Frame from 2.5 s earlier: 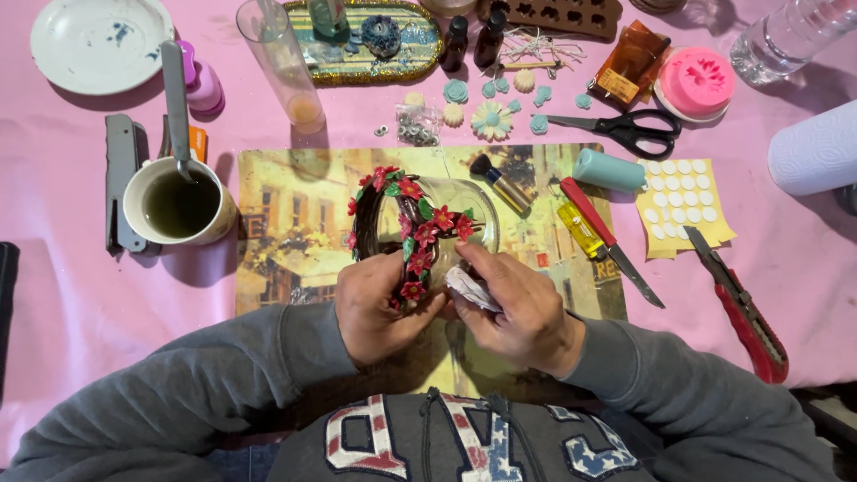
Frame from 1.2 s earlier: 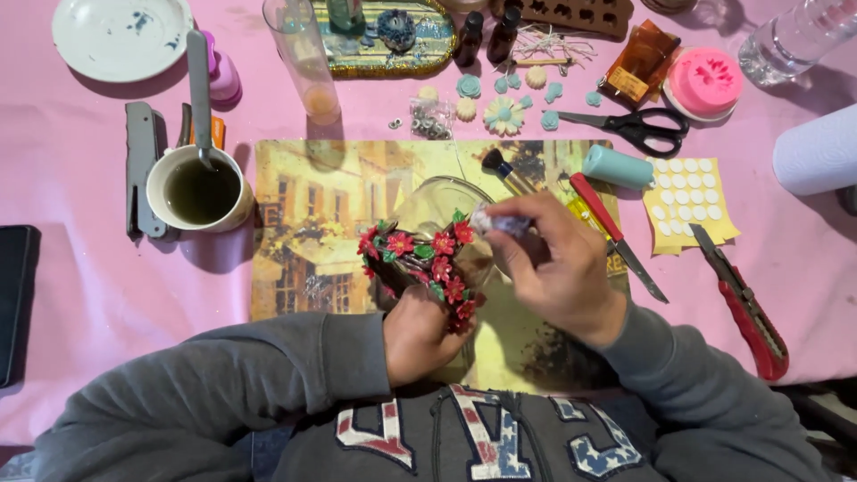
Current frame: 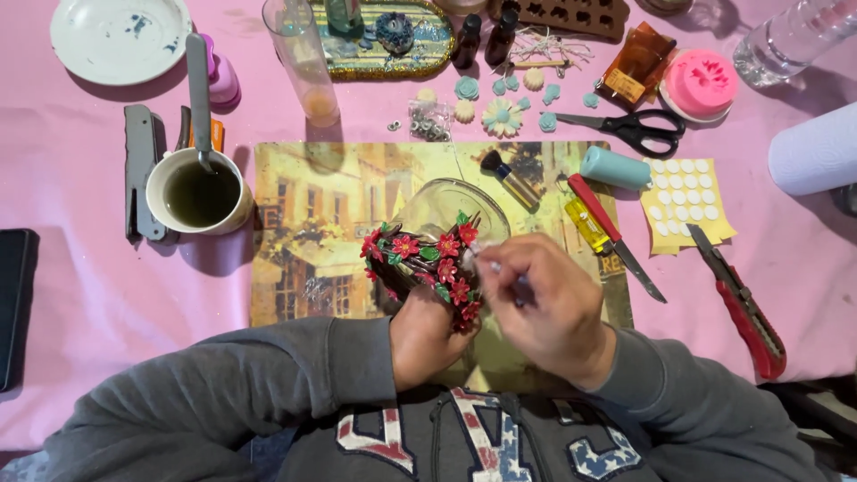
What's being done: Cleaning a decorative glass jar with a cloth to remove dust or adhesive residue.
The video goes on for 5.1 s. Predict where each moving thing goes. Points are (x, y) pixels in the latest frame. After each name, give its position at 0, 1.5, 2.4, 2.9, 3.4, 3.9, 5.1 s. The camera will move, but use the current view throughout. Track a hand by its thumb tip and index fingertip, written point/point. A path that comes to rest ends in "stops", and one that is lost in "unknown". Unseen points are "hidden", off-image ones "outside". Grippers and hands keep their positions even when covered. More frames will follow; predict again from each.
glass jar with red flowers: (437, 245) (444, 245) (439, 234) (466, 230) (463, 241) stops
crumpled white paper towel: (482, 260) (487, 258) (514, 213) (553, 216) (518, 229) (478, 245) (467, 240)
left hand: (480, 320)/(459, 322) (478, 318)/(455, 324) (472, 311)/(451, 318) (461, 308)/(471, 287) (481, 296)/(473, 273) (457, 301)/(464, 284) (452, 300)/(454, 286)
right hand: (481, 261)/(505, 289) (482, 260)/(507, 296) (510, 230)/(530, 252) (552, 184)/(565, 170) (520, 232)/(519, 225) (492, 240)/(490, 242) (469, 238)/(460, 240)

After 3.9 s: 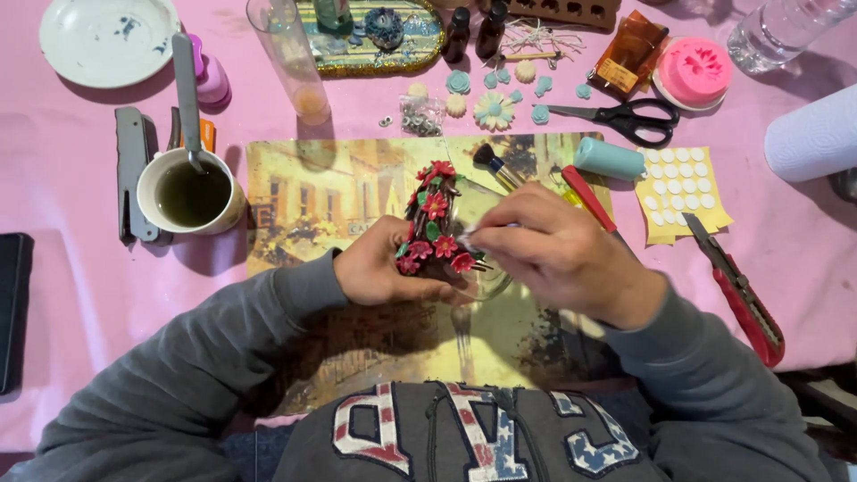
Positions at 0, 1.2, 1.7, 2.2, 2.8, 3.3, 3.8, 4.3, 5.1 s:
crumpled white paper towel: (469, 242) (457, 237) (470, 235) (472, 235) (499, 249) (496, 223) (494, 230) (509, 233) (507, 231)
right hand: (482, 237)/(480, 239) (459, 236)/(450, 238) (488, 243)/(475, 247) (492, 250)/(478, 244) (525, 251)/(506, 253) (475, 238)/(472, 225) (469, 235)/(465, 225) (490, 238)/(494, 237) (491, 242)/(501, 242)

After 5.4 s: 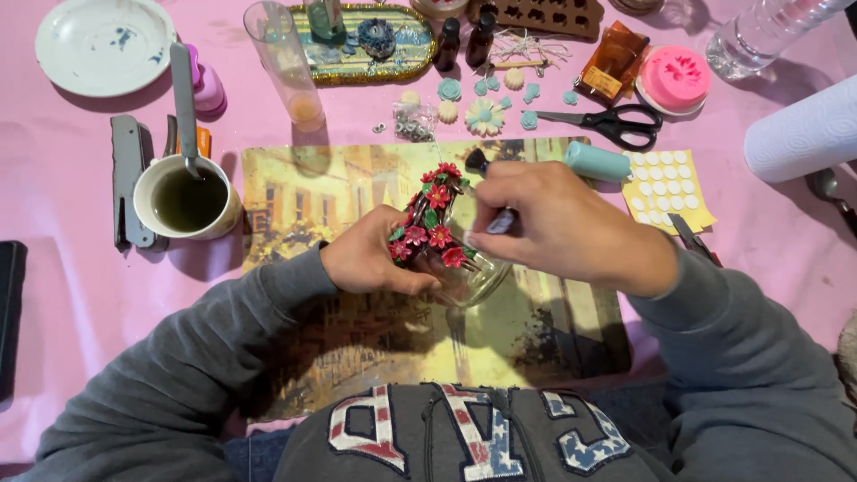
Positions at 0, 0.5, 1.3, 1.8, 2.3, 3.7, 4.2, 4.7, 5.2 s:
crumpled white paper towel: (498, 224) (500, 233) (517, 252) (498, 279) (506, 291) (502, 281) (504, 237) (472, 257) (498, 286)
left hand: (433, 289)/(439, 271) (429, 285)/(437, 262) (438, 279)/(439, 254) (464, 278)/(456, 261) (462, 281)/(457, 259) (459, 272)/(448, 252) (466, 268)/(458, 256) (470, 266)/(467, 254) (465, 273)/(463, 258)
right hand: (481, 239)/(490, 232) (491, 248)/(483, 235) (494, 255)/(502, 252) (480, 261)/(489, 263) (497, 255)/(511, 264) (488, 259)/(493, 252) (496, 249)/(494, 247) (475, 256)/(472, 257) (499, 245)/(497, 244)

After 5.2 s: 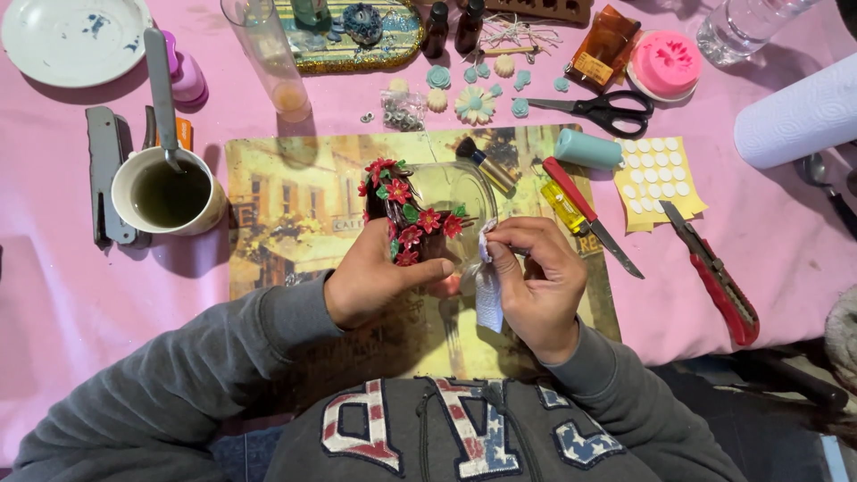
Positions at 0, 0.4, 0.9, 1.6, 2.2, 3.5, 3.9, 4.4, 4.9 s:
crumpled white paper towel: (489, 277) (485, 261) (489, 272) (476, 287) (490, 270) (428, 237) (430, 217) (465, 239) (510, 202)
left hand: (455, 264)/(453, 249) (465, 271)/(460, 237) (472, 265)/(458, 237) (467, 267)/(457, 244) (469, 275)/(452, 237) (430, 286)/(425, 206) (430, 285)/(423, 210) (432, 279)/(425, 210) (434, 277)/(426, 206)
right hand: (490, 235)/(488, 234) (476, 235)/(471, 233) (482, 227)/(482, 227) (478, 240)/(472, 232) (495, 225)/(488, 226) (442, 242)/(427, 240) (441, 225)/(427, 229) (445, 247)/(433, 246) (439, 246)/(430, 235)

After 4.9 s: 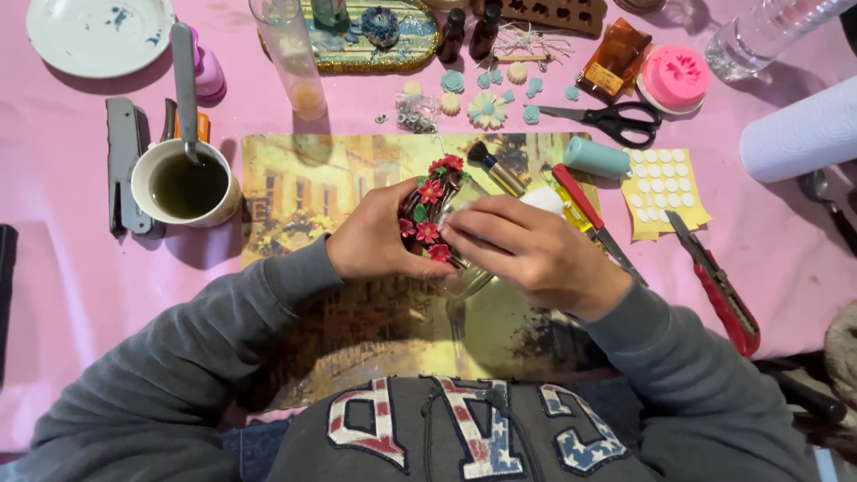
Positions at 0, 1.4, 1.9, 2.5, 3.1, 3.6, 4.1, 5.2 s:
crumpled white paper towel: (536, 204) (481, 235) (484, 235) (480, 227) (489, 227) (528, 273) (533, 279) (490, 281)
right hand: (463, 244)/(454, 234) (462, 234)/(468, 233) (462, 241)/(478, 240) (468, 236)/(481, 234) (475, 240)/(487, 237) (482, 248)/(496, 244) (479, 248)/(494, 243) (465, 240)/(473, 226)

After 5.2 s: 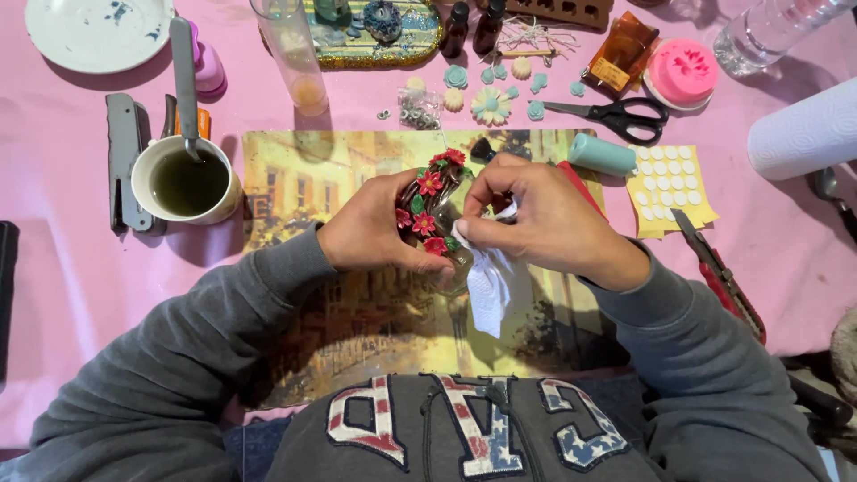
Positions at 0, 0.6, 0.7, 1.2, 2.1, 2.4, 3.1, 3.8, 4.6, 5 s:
crumpled white paper towel: (489, 278) (516, 289) (516, 291) (522, 280) (519, 268) (516, 266) (523, 229) (512, 186) (513, 227) (524, 189)
right hand: (463, 238)/(471, 224) (467, 246)/(475, 233) (467, 245)/(477, 232) (472, 243)/(479, 234) (479, 244)/(484, 236) (484, 244)/(487, 234) (493, 222)/(512, 172) (466, 240)/(456, 242) (509, 221)/(498, 213) (499, 249)/(489, 242)

